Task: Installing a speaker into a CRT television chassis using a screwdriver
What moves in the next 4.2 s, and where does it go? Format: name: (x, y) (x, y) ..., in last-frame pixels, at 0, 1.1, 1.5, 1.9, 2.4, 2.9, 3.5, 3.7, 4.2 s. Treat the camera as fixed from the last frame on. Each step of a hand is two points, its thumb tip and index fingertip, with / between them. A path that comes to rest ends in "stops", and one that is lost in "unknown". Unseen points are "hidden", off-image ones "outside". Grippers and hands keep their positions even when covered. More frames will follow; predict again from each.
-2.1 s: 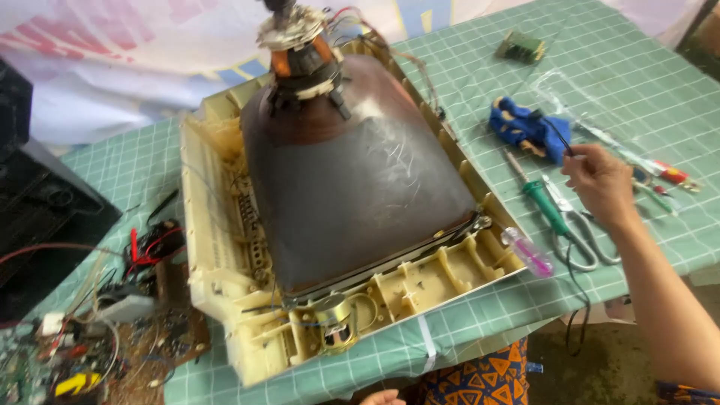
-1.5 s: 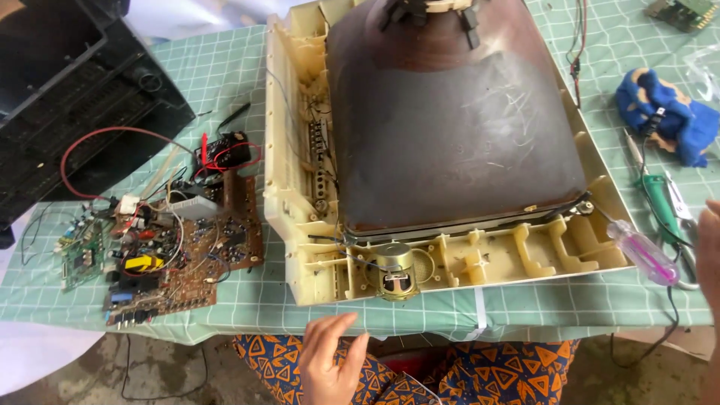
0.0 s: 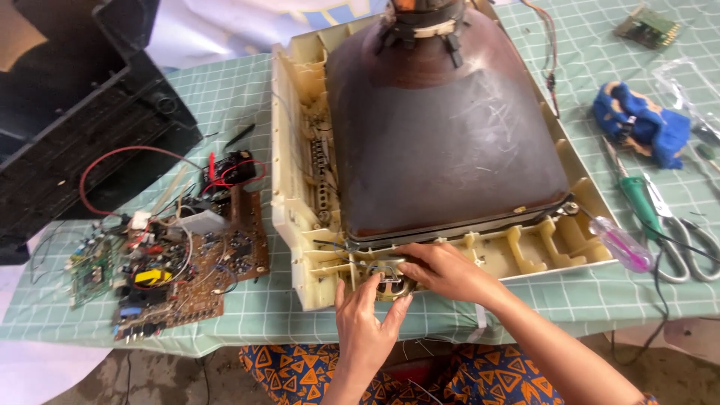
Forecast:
small oval speaker with round metal magnet: (389, 279) (401, 264) (406, 264) (401, 266) (399, 267) (396, 267) (388, 259) (392, 258) (400, 257)
left hand: (407, 298)/(381, 275) (373, 298)/(357, 257) (359, 284)/(349, 266) (353, 272)/(350, 258) (351, 273)/(348, 260) (350, 272)/(348, 257) (351, 272)/(347, 260) (354, 270)/(352, 266) (402, 278)/(388, 250)
right hand: (399, 266)/(397, 254) (413, 272)/(404, 234) (412, 274)/(409, 234) (405, 281)/(403, 241) (403, 285)/(401, 243) (400, 288)/(395, 243) (400, 270)/(393, 243) (406, 259)/(401, 235) (448, 240)/(447, 239)

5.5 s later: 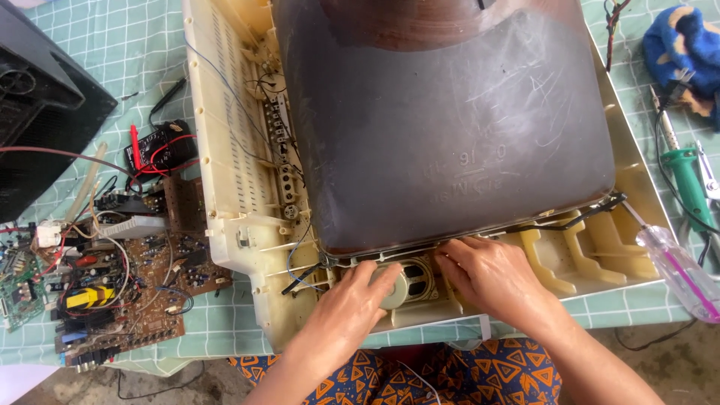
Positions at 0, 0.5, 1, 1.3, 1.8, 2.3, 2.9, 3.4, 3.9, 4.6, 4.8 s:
left hand: (375, 316)/(396, 266) (360, 307)/(359, 275) (374, 308)/(394, 269) (380, 310)/(394, 269) (377, 313)/(395, 274) (381, 312)/(396, 268) (378, 313)/(388, 263) (311, 333)/(300, 317) (302, 328)/(310, 311) (303, 334)/(311, 316) (297, 316)/(306, 307)
right hand: (442, 257)/(450, 264) (440, 261)/(450, 262) (440, 257)/(452, 263) (438, 257)/(449, 262) (437, 257)/(454, 265) (438, 258)/(444, 260) (437, 258)/(448, 261) (438, 263)/(443, 257) (425, 271)/(425, 268) (496, 306)/(493, 292) (628, 340)/(614, 344)

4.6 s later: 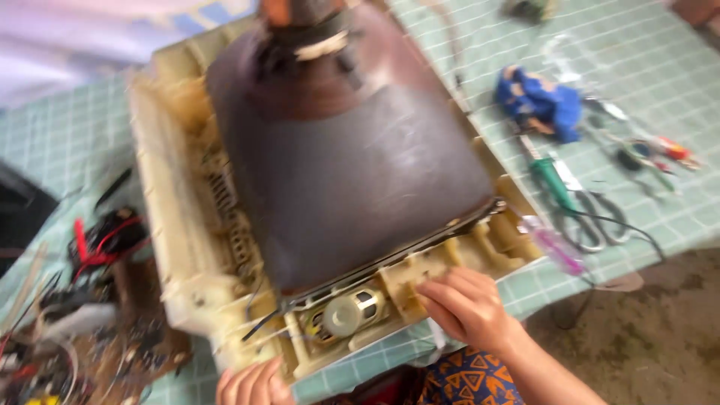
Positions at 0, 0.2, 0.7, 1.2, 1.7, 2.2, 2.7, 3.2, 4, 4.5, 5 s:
screwdriver with clear purple handle: (548, 243) (548, 243) (547, 241) (631, 311) (504, 273) (534, 274) (531, 295) (512, 317) (507, 362) (502, 337) (451, 291)
small dark screw: hidden (429, 271) (429, 271) (429, 271) (429, 271) (432, 265) (386, 307) (360, 339) (362, 354) (365, 348) (373, 289)
left hand: (271, 378)/(278, 361) (265, 369)/(273, 359) (261, 370)/(272, 363) (264, 377)/(273, 367) (266, 379)/(275, 367) (270, 376)/(279, 364) (363, 358)/(365, 314) (352, 359)/(362, 337) (357, 366)/(365, 345) (358, 366)/(357, 334) (300, 362)/(287, 349)
right hand: (423, 299)/(421, 290) (525, 303)/(522, 311) (527, 248)/(551, 221) (649, 289)/(648, 293) (488, 274)/(494, 257) (520, 273)/(526, 257) (528, 291)/(525, 288) (499, 299)/(509, 323) (513, 381)/(496, 355) (504, 351)/(495, 323) (431, 300)/(434, 278)

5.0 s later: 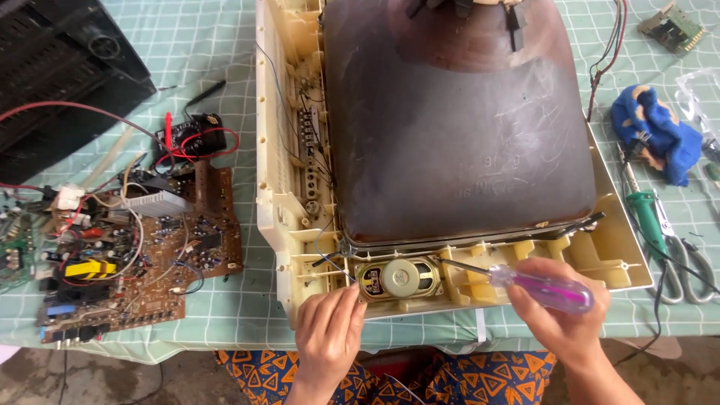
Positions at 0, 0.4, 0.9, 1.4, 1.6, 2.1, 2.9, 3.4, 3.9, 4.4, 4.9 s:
screwdriver with clear purple handle: (532, 286) (500, 285) (404, 269) (383, 259) (386, 250) (366, 259) (369, 266) (372, 257) stops
small dark screw: (443, 261) (390, 269) hidden hidden hidden hidden hidden hidden hidden hidden hidden
left hand: (364, 304)/(355, 288) (355, 300)/(349, 299) (347, 304)/(342, 313) (344, 307)/(338, 312) (345, 309)/(340, 313) (345, 307)/(337, 296) (395, 267)/(365, 247) (394, 266)/(385, 226) (393, 265)/(391, 222) (381, 270)/(386, 219) (396, 271)/(388, 230)
right hand: (513, 287)/(520, 267) (487, 292)/(489, 271) (383, 275)/(390, 256) (363, 266)/(369, 252) (366, 257)/(371, 245) (347, 271)/(352, 255) (355, 266)/(358, 259) (358, 270)/(361, 254) (363, 269)/(357, 245) (373, 269)/(366, 258) (360, 275)/(363, 256)

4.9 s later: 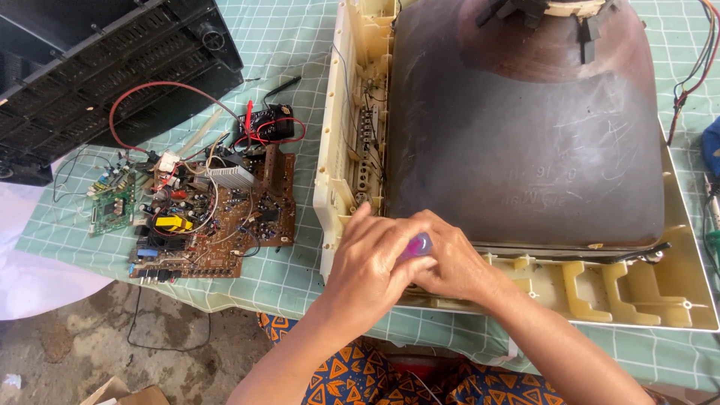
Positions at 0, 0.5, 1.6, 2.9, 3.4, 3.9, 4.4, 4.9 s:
left hand: (432, 258)/(430, 219) (434, 258)/(424, 218) (424, 257)/(429, 209) (426, 255)/(419, 208) (427, 258)/(417, 205) (423, 261)/(424, 204) (415, 255)/(423, 201) (418, 255)/(417, 205)

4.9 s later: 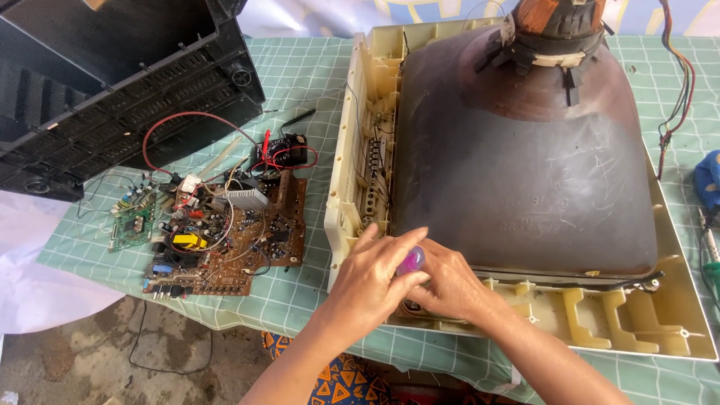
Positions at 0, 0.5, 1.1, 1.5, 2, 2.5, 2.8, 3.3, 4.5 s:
screwdriver with clear purple handle: (409, 260) (404, 258) (414, 266) (406, 267) (404, 274) (418, 267) (405, 266) (419, 261) hidden
left hand: (422, 273)/(422, 227) (429, 269)/(417, 216) (424, 285)/(430, 238) (430, 277)/(401, 256) (414, 286)/(413, 255) (433, 278)/(423, 245) (421, 276)/(414, 248) (398, 288)/(373, 251) (412, 270)/(420, 244)
right hand: (400, 277)/(404, 264) (400, 288)/(406, 270) (408, 279)/(411, 276) (399, 282)/(416, 280) (397, 291)/(399, 284) (404, 280)/(406, 275) (401, 290)/(402, 271) (402, 288)/(405, 252) (416, 283)/(417, 267)

